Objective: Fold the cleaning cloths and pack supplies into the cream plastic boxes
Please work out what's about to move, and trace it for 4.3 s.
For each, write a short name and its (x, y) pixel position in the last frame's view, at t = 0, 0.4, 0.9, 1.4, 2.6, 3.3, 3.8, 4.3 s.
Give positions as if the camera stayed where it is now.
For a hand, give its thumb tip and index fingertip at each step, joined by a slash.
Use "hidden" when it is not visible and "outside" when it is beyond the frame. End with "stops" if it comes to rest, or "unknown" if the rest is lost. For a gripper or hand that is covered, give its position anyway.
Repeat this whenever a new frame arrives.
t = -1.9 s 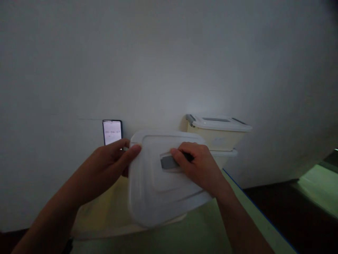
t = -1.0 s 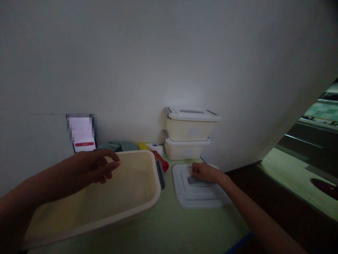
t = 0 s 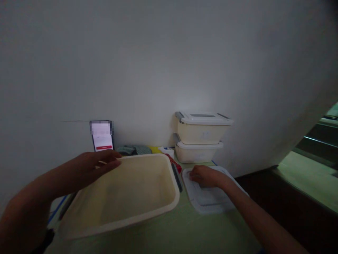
white plastic lid with grey handle: (222, 196) (225, 203) stops
open cream plastic box: (127, 193) (127, 193) (137, 189) (136, 189) (137, 192) (146, 155) (203, 168) (219, 179)
left hand: (121, 165)/(125, 165) (113, 163)/(114, 159) (116, 167)/(118, 160) (115, 168)/(119, 160) (115, 168)/(118, 160) (99, 146)/(106, 148) (156, 152)/(162, 151) (186, 165)/(185, 161)

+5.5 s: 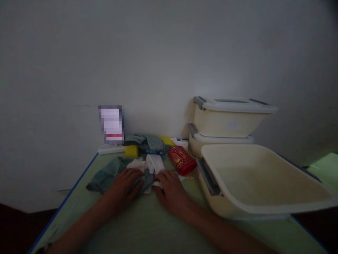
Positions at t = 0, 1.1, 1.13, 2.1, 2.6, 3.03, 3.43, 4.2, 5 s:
green cleaning cloth with loop: (112, 175) (140, 198) (140, 197) (145, 186) (127, 187) (135, 195) (143, 184) (144, 181) (139, 184)
crumpled white wipe: (155, 168) (165, 178) (168, 178) (158, 199) (157, 192) (152, 210) (147, 196) (147, 193) (134, 209)
crumpled off-white wipe: (136, 167) (145, 168) (144, 167) (143, 157) stops
left hand: (141, 184)/(144, 177) (136, 177)/(133, 173) (136, 176)/(133, 171) (132, 179)/(136, 171) (122, 166)/(130, 169) (138, 176)/(129, 176) (138, 177)/(132, 178) (136, 179)/(138, 170) (125, 171)/(129, 162)
right hand: (156, 188)/(152, 182) (168, 181)/(162, 170) (169, 181)/(164, 168) (167, 195)/(160, 174) (167, 191)/(154, 175) (161, 196)/(150, 196) (163, 191)/(157, 168) (160, 193)/(156, 173) (160, 193)/(154, 186)

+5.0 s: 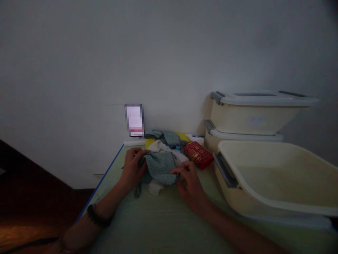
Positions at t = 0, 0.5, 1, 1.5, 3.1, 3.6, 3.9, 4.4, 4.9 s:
green cleaning cloth with loop: (160, 168) (163, 170) (164, 176) (162, 177) (149, 157) (156, 187) (159, 187) (159, 189) (165, 185)
left hand: (146, 159)/(149, 152) (147, 162)/(153, 156) (151, 168)/(160, 164) (148, 163)/(153, 151) (120, 142)/(136, 144) (148, 159)/(146, 148) (146, 155)/(144, 149) (143, 157)/(141, 151) (143, 156)/(145, 155)
right hand: (176, 181)/(171, 174) (189, 166)/(179, 170) (174, 178)/(177, 161) (175, 175)/(173, 172) (171, 182)/(174, 161) (176, 192)/(165, 185) (178, 181)/(179, 164) (177, 181)/(174, 167) (178, 179)/(180, 157)

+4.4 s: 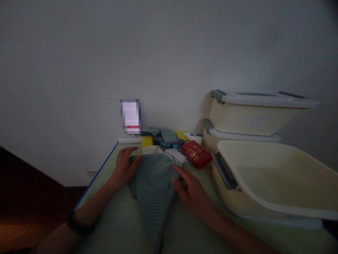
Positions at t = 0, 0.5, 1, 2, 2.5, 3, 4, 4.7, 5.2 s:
green cleaning cloth with loop: (155, 189) (161, 185) (155, 187) (164, 188) (158, 187) (162, 176) (163, 175) (154, 186) (163, 181)
left hand: (139, 155)/(137, 149) (139, 155)/(141, 154) (145, 153)/(151, 152) (148, 174)/(161, 175) (147, 176)/(160, 171) (147, 152)/(148, 156) (137, 150)/(140, 151) (147, 161)/(152, 157) (142, 173)/(149, 158)
right hand: (174, 181)/(171, 166) (175, 179)/(178, 156) (180, 180)/(169, 168) (184, 163)/(177, 163) (171, 186)/(165, 184) (188, 162)/(177, 157) (190, 172)/(182, 171) (174, 183)/(177, 171) (192, 169)/(186, 169)

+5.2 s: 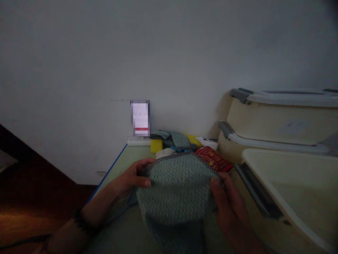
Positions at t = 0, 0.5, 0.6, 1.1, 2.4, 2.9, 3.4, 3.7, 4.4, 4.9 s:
green cleaning cloth with loop: (175, 194) (181, 186) (179, 186) (173, 191) (171, 182) (167, 183) (171, 185) (169, 181) (164, 181) (164, 182)
left hand: (152, 183)/(159, 165) (147, 160)/(159, 151) (144, 166)/(160, 149) (150, 151)/(158, 156) (149, 157)/(151, 151) unknown
right hand: (211, 182)/(203, 181) (211, 175)/(204, 167) (208, 175)/(202, 168) (203, 174)/(197, 169) (198, 188)/(195, 186) (207, 207)/(193, 209) (206, 194)/(195, 195) (204, 189)/(196, 193) (190, 195)/(187, 196) (187, 203)/(186, 205)

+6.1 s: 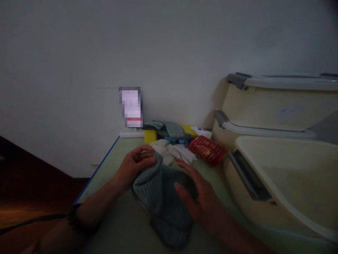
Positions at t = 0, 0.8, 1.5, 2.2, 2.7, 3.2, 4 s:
green cleaning cloth with loop: (165, 198) (172, 202) (176, 206) (173, 202) (163, 192) stops
left hand: (157, 158)/(152, 151) (156, 157)/(155, 149) (161, 159)/(156, 154) (155, 150)/(151, 154) (148, 148)/(145, 143) (150, 148)/(147, 145) (149, 148)/(148, 145)
right hand: (178, 187)/(176, 165) (182, 179)/(184, 163) (184, 174)/(192, 178) (189, 169)/(182, 168) (163, 250)/(168, 221) (166, 237)/(170, 230) (157, 247)/(165, 242)

